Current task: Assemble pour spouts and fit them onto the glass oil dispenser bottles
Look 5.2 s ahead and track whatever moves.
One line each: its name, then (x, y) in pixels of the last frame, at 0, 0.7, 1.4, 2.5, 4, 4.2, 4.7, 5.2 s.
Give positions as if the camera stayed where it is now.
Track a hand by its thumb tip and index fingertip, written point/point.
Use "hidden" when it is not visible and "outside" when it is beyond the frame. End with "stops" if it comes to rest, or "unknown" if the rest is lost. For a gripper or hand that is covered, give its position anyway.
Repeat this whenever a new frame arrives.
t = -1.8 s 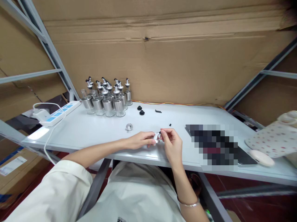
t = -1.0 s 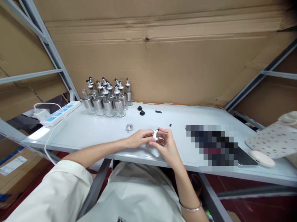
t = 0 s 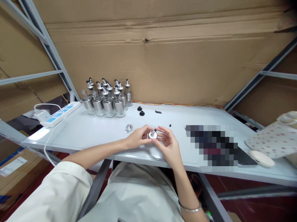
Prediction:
steel pour spout: (129, 128) (133, 122) (136, 118) stops
black rubber stopper: (142, 113) (142, 113) (142, 113) (152, 128) (152, 135) stops
left hand: (155, 141)/(153, 133) (138, 129)/(136, 122) (139, 122)/(137, 118) (149, 132)/(151, 130) (148, 138)/(152, 137) (148, 139)/(151, 138) (149, 136)/(154, 134) (151, 140)/(154, 130)
right hand: (153, 139)/(156, 128) (155, 136)/(155, 138) (155, 137)/(154, 138) (156, 137)/(157, 135) (156, 136)/(157, 137) (156, 137)/(156, 138) (156, 134)/(156, 133) (154, 136)/(157, 136)

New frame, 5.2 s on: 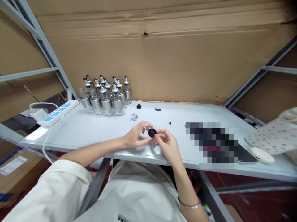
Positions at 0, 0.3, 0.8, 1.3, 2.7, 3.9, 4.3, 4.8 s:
black rubber stopper: (152, 133) (154, 135) (153, 132) (153, 133) (150, 138) (150, 137) (148, 138) (153, 135)
left hand: (150, 138)/(153, 128) (152, 134)/(153, 128) (152, 133)/(155, 131) (152, 135)/(154, 132) (148, 142)/(148, 137) (147, 143)/(151, 137) (146, 143)/(149, 133) (150, 141)/(150, 132)
right hand: (154, 134)/(156, 134) (155, 134)/(156, 134) (153, 135)/(154, 129) (154, 135)/(154, 131) (151, 141)/(153, 136) (150, 141)/(153, 136) (150, 143)/(149, 137) (152, 139)/(156, 134)

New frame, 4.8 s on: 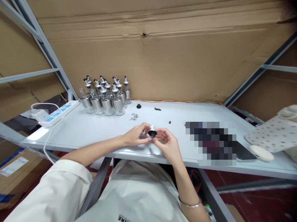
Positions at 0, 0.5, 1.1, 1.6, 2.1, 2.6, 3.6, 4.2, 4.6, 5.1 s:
steel pour spout: (152, 129) (152, 129) (151, 130) (150, 130) (149, 128) (150, 130) (149, 128) (148, 123) (147, 120) (149, 120)
black rubber stopper: (152, 134) (152, 133) (151, 134) (150, 134) (149, 131) (148, 134) (149, 132) (147, 126) (146, 123) (146, 123)
black spout lever: (158, 109) (158, 109) (158, 109) (158, 109) (158, 109) (158, 109) (155, 118) (154, 117) (150, 119) (151, 118)
left hand: (150, 140)/(150, 130) (149, 139)/(151, 131) (152, 141)/(153, 129) (152, 139)/(153, 131) (151, 135)/(152, 129) (150, 139)/(150, 133) (151, 137)/(153, 132) (148, 130)/(152, 125) (147, 126)/(148, 121) (146, 126)/(148, 121)
right hand: (152, 138)/(156, 132) (151, 137)/(154, 131) (153, 137)/(152, 131) (152, 137)/(152, 132) (153, 134)/(152, 131) (161, 102)/(155, 101) (157, 118)/(152, 116) (151, 114)/(153, 115) (148, 117)/(151, 114) (152, 118)/(151, 115)

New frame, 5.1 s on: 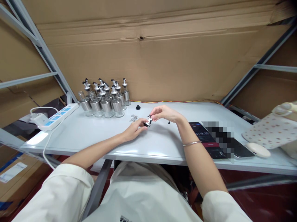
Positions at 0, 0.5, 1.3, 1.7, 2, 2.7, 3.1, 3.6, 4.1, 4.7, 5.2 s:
left hand: (146, 127)/(148, 122) (146, 127)/(148, 123) (146, 126)/(147, 122) (148, 129)/(147, 123) (148, 128)/(146, 123) (147, 127)/(145, 122) (147, 128)/(146, 124) (146, 124)/(144, 121) (147, 128)/(146, 118) (146, 128)/(148, 112) (147, 127)/(148, 114)
right hand: (151, 119)/(151, 116) (151, 119)/(148, 116) (150, 117)/(146, 115) (150, 117)/(147, 117) (150, 118)/(147, 117) (149, 117)/(146, 116) (149, 117)/(146, 119) (148, 114)/(145, 113) (148, 116)/(146, 116) (147, 116)/(148, 116) (148, 119)/(148, 117)

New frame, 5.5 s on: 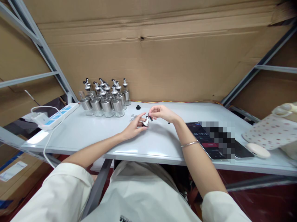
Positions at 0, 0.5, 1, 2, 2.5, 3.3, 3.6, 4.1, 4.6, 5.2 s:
left hand: (147, 129)/(147, 113) (147, 128)/(148, 112) (147, 128)/(149, 113) (148, 130)/(149, 116) (147, 129)/(148, 115) (147, 128)/(146, 114) (147, 131)/(148, 116) (148, 130)/(147, 116) (148, 130)/(147, 119) (145, 125)/(148, 121)
right hand: (148, 116)/(150, 116) (149, 115)/(149, 115) (148, 116)/(148, 116) (146, 117)/(149, 117) (146, 116)/(150, 116) (149, 118)/(145, 115) (151, 122)/(146, 121) (147, 121)/(145, 121) (146, 116)/(147, 119) (146, 117)/(149, 119)

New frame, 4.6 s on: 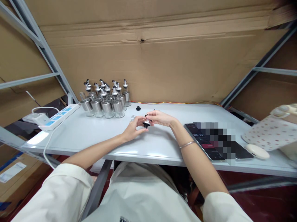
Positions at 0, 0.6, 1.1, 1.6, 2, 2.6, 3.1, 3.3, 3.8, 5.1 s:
steel pour spout: (147, 121) (147, 121) (151, 110) (160, 102) (160, 103) (159, 102) (158, 109) (156, 108) (154, 112) (151, 114)
black rubber stopper: (146, 125) (147, 124) (150, 114) (160, 106) (159, 107) (158, 106) (156, 113) (154, 114) (153, 117) hidden
black spout lever: (147, 116) (147, 116) (152, 104) (161, 96) (160, 97) (159, 96) (161, 100) (158, 100) (157, 103) (153, 109)
glass bottle with steel sleeve: (97, 107) (97, 107) (97, 107) (96, 107) (123, 112) (152, 132) (150, 133) stops
left hand: (148, 131)/(147, 119) (145, 126)/(148, 122) (109, 93)/(104, 86) (95, 96)/(91, 94) (122, 99)/(116, 88) (160, 126)/(160, 118) (160, 126)/(159, 120) (161, 126)/(159, 120) (162, 127)/(158, 123) (152, 117)/(156, 119)
right hand: (146, 117)/(147, 120) (146, 118)/(149, 120) (150, 107)/(150, 108) (162, 97)/(161, 99) (160, 96)/(159, 99) (160, 95)/(158, 100) (160, 102)/(157, 105) (157, 102)/(155, 105) (154, 106)/(152, 107) (151, 112)/(146, 111)

